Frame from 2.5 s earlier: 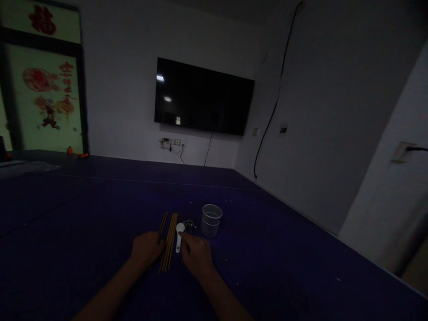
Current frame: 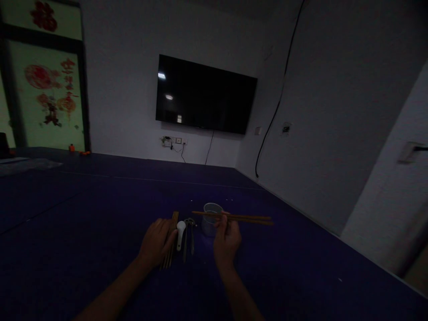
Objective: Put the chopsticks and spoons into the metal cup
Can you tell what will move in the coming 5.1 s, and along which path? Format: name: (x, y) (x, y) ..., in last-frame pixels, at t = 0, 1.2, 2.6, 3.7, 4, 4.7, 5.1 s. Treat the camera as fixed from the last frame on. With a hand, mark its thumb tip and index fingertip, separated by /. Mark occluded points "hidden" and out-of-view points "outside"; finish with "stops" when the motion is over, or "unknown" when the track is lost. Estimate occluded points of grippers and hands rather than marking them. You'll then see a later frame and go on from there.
pair of wooden chopsticks: (231, 217) (228, 208) stops
pair of wooden chopsticks: (169, 239) (169, 239) (169, 239) (163, 233) (162, 233) (159, 237) (159, 237)
left hand: (175, 231)/(175, 225) (173, 230)/(173, 231) (171, 237)/(164, 248) (165, 234)/(159, 237) (165, 234)/(158, 240) (162, 236)/(158, 242) (161, 237)/(158, 242)
right hand: (224, 218)/(219, 216) (223, 211)/(221, 211) (183, 240)/(183, 248) stops

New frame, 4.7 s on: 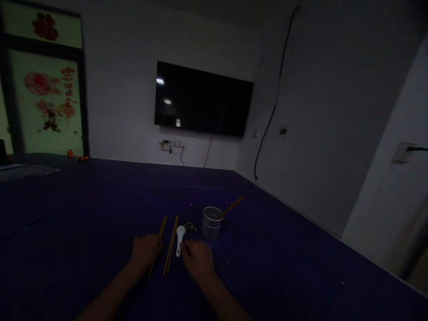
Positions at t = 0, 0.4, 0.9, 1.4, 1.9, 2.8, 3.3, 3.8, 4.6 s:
pair of wooden chopsticks: (158, 243) (158, 243) (157, 242) (188, 228) (221, 226) (222, 207) stops
left hand: (161, 242)/(157, 248) (160, 243)/(157, 248) (159, 241)/(155, 248) (179, 240)/(178, 243) (179, 243)/(181, 239) (173, 235)/(175, 236) (175, 235)/(177, 236) (176, 235)/(178, 236) (174, 235)/(174, 241)
right hand: (182, 246)/(182, 254) (183, 246)/(183, 253) (185, 243)/(184, 252) (191, 231)/(186, 228) (222, 225)/(213, 223) (222, 208)/(221, 214) (224, 213)/(220, 214) (223, 212)/(217, 213) (233, 213)/(233, 207)

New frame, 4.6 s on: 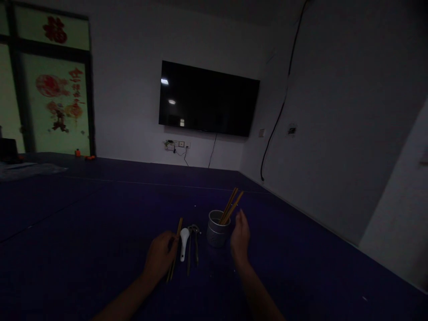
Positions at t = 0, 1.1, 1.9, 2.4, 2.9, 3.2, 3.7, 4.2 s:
left hand: (177, 238)/(178, 244) (179, 248)/(174, 256) (176, 250)/(171, 259) (173, 250)/(170, 258) stops
right hand: (239, 217)/(239, 209) (192, 245)/(193, 260) stops

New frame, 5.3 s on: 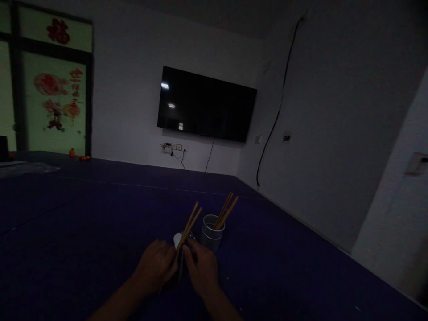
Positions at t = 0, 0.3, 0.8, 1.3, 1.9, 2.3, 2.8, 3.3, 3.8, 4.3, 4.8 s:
pair of wooden chopsticks: (183, 240) (192, 242) (245, 228) (227, 221) (225, 221) (228, 221) (233, 217) (233, 219) (225, 221) (220, 221) (220, 221)
left hand: (174, 254)/(173, 261) (180, 261)/(178, 268) (179, 255)/(174, 258) (178, 253)/(176, 257) (177, 253)/(175, 257) (178, 254)/(175, 259) stops
right hand: (185, 247)/(182, 243) (189, 244)/(181, 249) (238, 226)/(231, 223) (226, 221)/(221, 227) (225, 220)/(220, 230) (227, 221)/(222, 231) (235, 217)/(227, 217) (234, 217)/(229, 221) (223, 220)/(220, 221) (222, 222)/(215, 218) (224, 224)/(217, 218)

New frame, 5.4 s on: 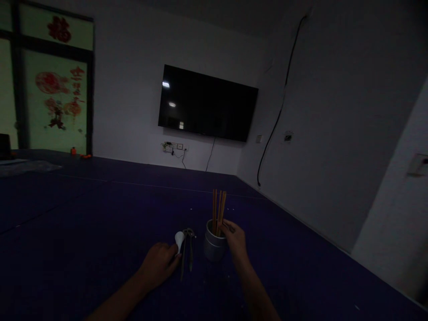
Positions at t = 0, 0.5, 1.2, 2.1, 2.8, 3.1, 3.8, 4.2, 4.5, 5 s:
white soup spoon: (179, 246) (179, 246) (179, 246) (175, 246) (172, 244) (172, 240) (191, 237) (227, 226) (225, 228) (224, 233)
left hand: (178, 254)/(175, 259) (178, 254)/(174, 260) (178, 254)/(171, 263) (173, 258)/(169, 264) (170, 255)/(167, 264) (167, 252)/(166, 261) (183, 265)/(182, 268) (185, 258)/(180, 268) stops
right hand: (219, 222)/(219, 220) (222, 221)/(219, 219) (223, 220)/(217, 220) (183, 259)/(182, 263) (182, 261)/(180, 262) (182, 260)/(179, 252) (189, 254)/(181, 243) (226, 225)/(224, 224) (226, 223)/(224, 233) (220, 226)/(221, 229)

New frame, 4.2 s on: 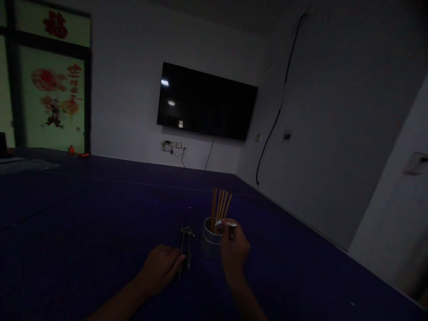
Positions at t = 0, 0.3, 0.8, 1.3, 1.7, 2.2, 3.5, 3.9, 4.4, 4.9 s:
white soup spoon: (225, 225) (223, 226) (222, 231) stops
thin metal spoon: (182, 251) (182, 251) (182, 251) (182, 251) (182, 251) (182, 251) (176, 248) (174, 249) (172, 245) (187, 237)
left hand: (183, 256)/(178, 266) (182, 254)/(177, 265) (182, 254)/(176, 266) (182, 256)/(176, 266) (184, 266)/(184, 265) (177, 261)/(181, 264) (175, 258)/(175, 259) (175, 258)/(170, 264) (170, 256)/(168, 266) (179, 259)/(182, 263)
right hand: (224, 223)/(221, 223) (224, 221)/(222, 231) (218, 224)/(219, 227) (218, 225)/(217, 225) (217, 226)/(217, 223) (183, 251)/(182, 255) (188, 258)/(186, 261) (188, 258)/(186, 262) (188, 257)/(186, 260) (186, 255)/(174, 242)

